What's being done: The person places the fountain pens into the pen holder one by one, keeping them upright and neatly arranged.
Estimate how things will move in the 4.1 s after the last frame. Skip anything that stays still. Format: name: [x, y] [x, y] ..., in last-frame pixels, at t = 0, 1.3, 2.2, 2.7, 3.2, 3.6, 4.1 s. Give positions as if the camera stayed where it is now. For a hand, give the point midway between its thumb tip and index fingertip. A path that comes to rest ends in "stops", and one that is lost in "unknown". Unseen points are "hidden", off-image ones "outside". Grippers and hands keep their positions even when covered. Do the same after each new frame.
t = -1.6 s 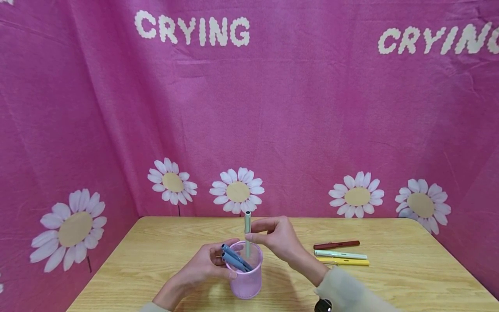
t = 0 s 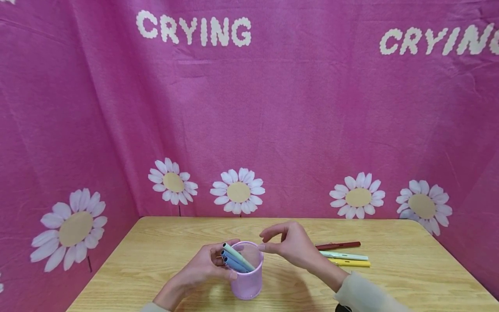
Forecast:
right hand: [261, 239] [313, 250] [338, 257] [337, 261] [336, 263] stops

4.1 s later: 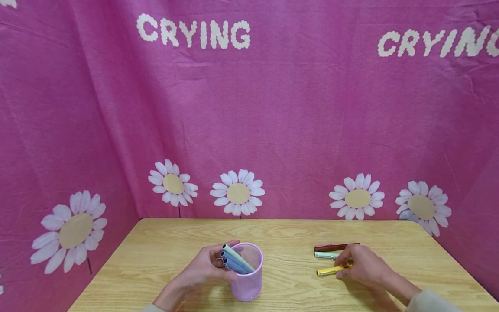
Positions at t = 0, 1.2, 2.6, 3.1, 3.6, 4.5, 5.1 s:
yellow fountain pen: [342, 269] [340, 273] [334, 271] [328, 268] [320, 262] [307, 257] [296, 251]
right hand: [334, 266] [332, 271] [328, 271] [323, 266] [316, 260] [303, 254] [293, 247]

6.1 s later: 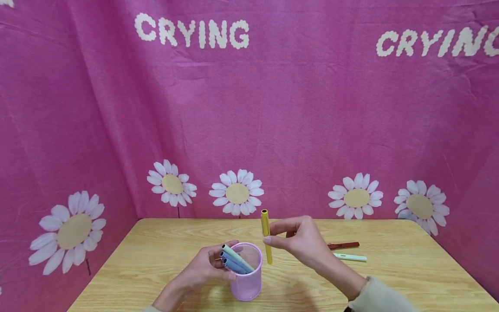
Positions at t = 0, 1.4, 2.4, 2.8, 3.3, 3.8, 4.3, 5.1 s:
yellow fountain pen: [267, 237] [250, 242] [251, 249] [251, 252] [243, 262] stops
right hand: [267, 232] [251, 237] [251, 243] [251, 246] [261, 243] [287, 252] [312, 257] [336, 259]

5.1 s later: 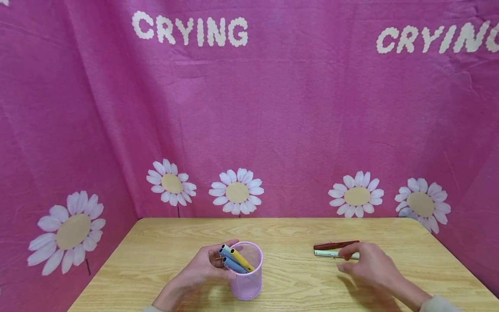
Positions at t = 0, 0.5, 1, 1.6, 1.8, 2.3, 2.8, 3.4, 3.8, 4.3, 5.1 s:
pale green fountain pen: [338, 255] [338, 255] [338, 253] [338, 258] [337, 260] [337, 263] [335, 267] [334, 269] [333, 271] [333, 272] [326, 270]
right hand: [337, 257] [338, 253] [333, 254] [333, 256] [332, 258] [331, 262] [330, 267] [328, 270] [327, 271] [327, 272] [323, 269]

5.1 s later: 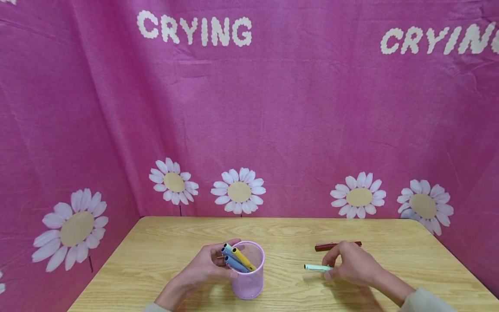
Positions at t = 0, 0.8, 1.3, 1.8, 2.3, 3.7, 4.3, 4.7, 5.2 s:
pale green fountain pen: [329, 270] [321, 266] [313, 263] [304, 257] [293, 251] [258, 231] [252, 231] [251, 234] [251, 239]
right hand: [324, 270] [317, 266] [309, 261] [300, 256] [290, 249] [259, 226] [252, 226] [251, 228] [252, 232]

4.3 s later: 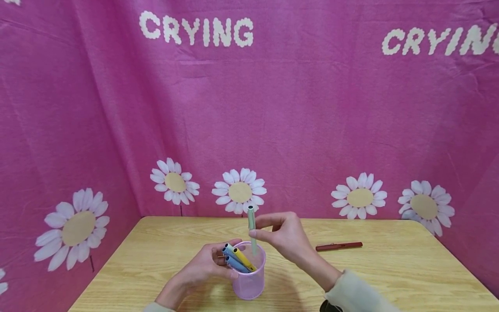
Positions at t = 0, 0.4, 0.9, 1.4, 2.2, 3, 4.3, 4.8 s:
pale green fountain pen: [253, 231] [252, 234] [252, 239] [253, 243] [246, 253] stops
right hand: [253, 226] [252, 228] [253, 232] [252, 237] [254, 241] [291, 241] [331, 241] [338, 244]

